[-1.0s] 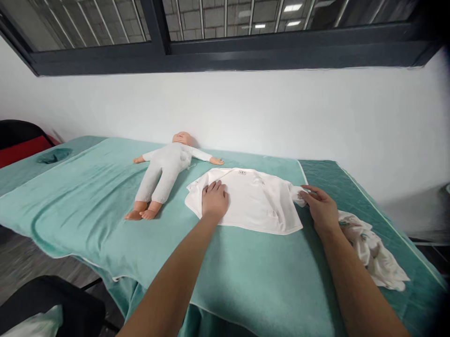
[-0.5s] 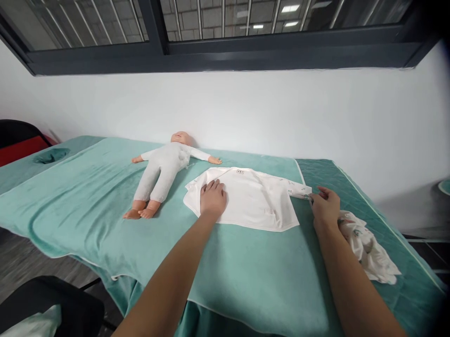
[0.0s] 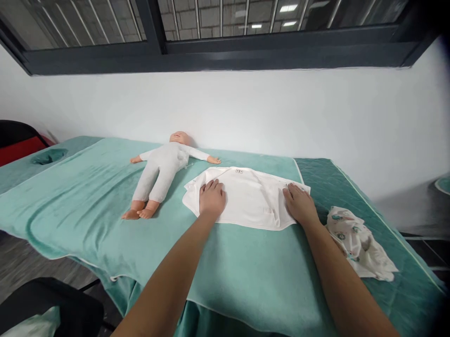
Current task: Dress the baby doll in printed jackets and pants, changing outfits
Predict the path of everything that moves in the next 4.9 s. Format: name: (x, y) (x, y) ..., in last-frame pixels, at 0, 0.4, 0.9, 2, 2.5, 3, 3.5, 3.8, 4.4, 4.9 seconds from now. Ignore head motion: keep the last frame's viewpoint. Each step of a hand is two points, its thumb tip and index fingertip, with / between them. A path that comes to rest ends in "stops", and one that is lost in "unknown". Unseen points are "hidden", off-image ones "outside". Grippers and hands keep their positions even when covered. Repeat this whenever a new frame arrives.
white printed baby jacket: (245, 198) (245, 198) (245, 198) (243, 199) (241, 200) (244, 199) (247, 196) (254, 198) stops
left hand: (221, 190)/(224, 186) (222, 190)/(224, 186) (222, 190)/(224, 186) (206, 198)/(212, 191) (206, 203)/(210, 203) (192, 201)/(190, 202) (208, 210)/(214, 206) (215, 212)/(220, 208) (198, 199)/(196, 191) (184, 186)/(189, 179)
right hand: (284, 191)/(283, 186) (302, 193)/(308, 188) (290, 189)/(289, 181) (279, 193)/(283, 185) (269, 186)/(269, 179) (214, 176)/(213, 170) (222, 178)/(217, 177) (236, 182)/(228, 177) (239, 181)/(233, 178) (239, 182)/(232, 179)

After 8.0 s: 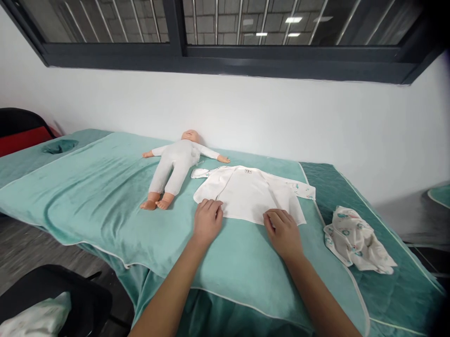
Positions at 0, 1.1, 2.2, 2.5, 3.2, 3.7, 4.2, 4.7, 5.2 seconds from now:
baby doll with white cloth body: (179, 156) (185, 158) (253, 182) (252, 186) (265, 187) stops
white printed baby jacket: (250, 195) (250, 195) (250, 195) (250, 197) (248, 199) (246, 199) (246, 198) (245, 197) (241, 193)
left hand: (218, 207)/(223, 205) (174, 156)/(181, 166) (230, 179)/(234, 186) (228, 183)/(231, 182) (217, 173)/(218, 175) (211, 172)/(211, 171) (215, 173)/(216, 173) (228, 176)/(230, 179) (220, 176)/(218, 175)

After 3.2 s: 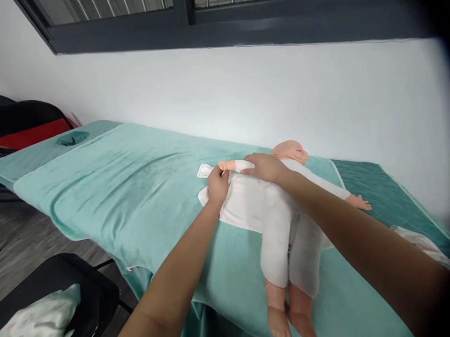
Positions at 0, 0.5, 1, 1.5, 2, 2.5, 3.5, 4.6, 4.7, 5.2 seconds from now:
baby doll with white cloth body: (288, 192) (289, 192) (290, 191) (289, 194) (288, 193) (285, 192) (273, 192) (270, 189) stops
white printed baby jacket: (264, 202) (261, 202) (261, 201) (259, 200) (254, 194) (247, 190) (247, 183) (254, 178) (255, 185) (251, 190)
left hand: (227, 171)/(228, 173) (221, 170)/(220, 169) (224, 171)/(226, 172) (241, 176)/(243, 179) (231, 175)/(229, 173) (245, 175)/(246, 177) (284, 180)/(290, 181) (268, 194)/(271, 187) (268, 176)/(266, 170) (273, 150)/(277, 148)
right hand: (243, 170)/(243, 163) (242, 173)/(245, 170) (243, 173)/(249, 172) (244, 171)/(247, 168) (295, 170)/(301, 161) (314, 183)/(310, 176) (291, 192)/(288, 177) stops

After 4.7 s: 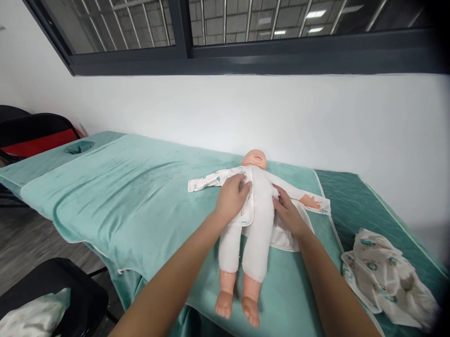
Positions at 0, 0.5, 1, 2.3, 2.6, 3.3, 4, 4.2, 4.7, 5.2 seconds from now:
baby doll with white cloth body: (252, 195) (252, 195) (251, 194) (240, 190) (239, 189) (238, 191) (242, 195) (244, 196) stops
white printed baby jacket: (243, 192) (241, 197) (239, 189) hidden (268, 203) (259, 201) (247, 198) stops
left hand: (249, 183)/(248, 178) (256, 161)/(261, 159) (278, 174)/(281, 171) (280, 184)/(284, 179) (278, 186)/(280, 183) (274, 187)/(276, 186) (277, 179)/(272, 166) (262, 177)/(269, 173) (225, 181)/(231, 176) (214, 227)/(218, 222)

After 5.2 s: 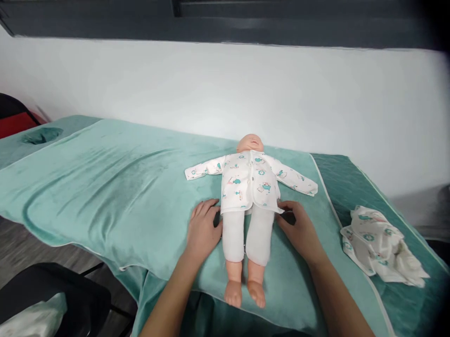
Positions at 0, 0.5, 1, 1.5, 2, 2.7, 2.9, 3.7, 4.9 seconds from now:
left hand: (220, 217)/(223, 211) (215, 216)/(219, 213) (213, 220)/(218, 218) (206, 201)/(204, 185) (200, 181)/(190, 166) (195, 177)/(184, 164) (193, 175)/(183, 163) (193, 175)/(187, 165) (193, 176)/(187, 165)
right hand: (278, 216)/(278, 206) (279, 212)/(277, 205) (283, 227)/(281, 208) (283, 225)/(282, 209) (282, 224)/(282, 210) (281, 223)/(283, 208) (282, 225)/(284, 207) (261, 194)/(254, 179) (288, 204)/(283, 196)

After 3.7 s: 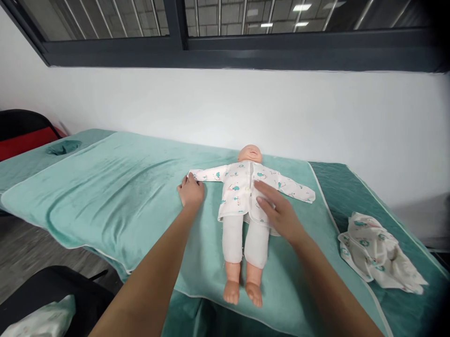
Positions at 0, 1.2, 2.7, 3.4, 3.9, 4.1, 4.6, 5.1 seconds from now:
baby doll with white cloth body: (247, 193) (247, 193) (251, 176) stops
white printed baby jacket: (248, 191) (250, 192) (252, 174) (253, 175) (253, 175) (253, 175) (254, 174) (253, 171)
left hand: (198, 182)/(192, 173) (197, 183)/(192, 174) (219, 160)/(223, 160) (214, 185)/(211, 174) (228, 198)/(227, 196) (224, 198)/(227, 199) (229, 196)/(230, 182) (219, 181)/(220, 192)
right hand: (258, 200)/(253, 186) (285, 210)/(282, 203) (298, 172)/(293, 167) (294, 201)/(300, 191) (275, 205)/(281, 195) (280, 207)/(281, 195) (277, 205)/(272, 194) (280, 191)/(277, 197)

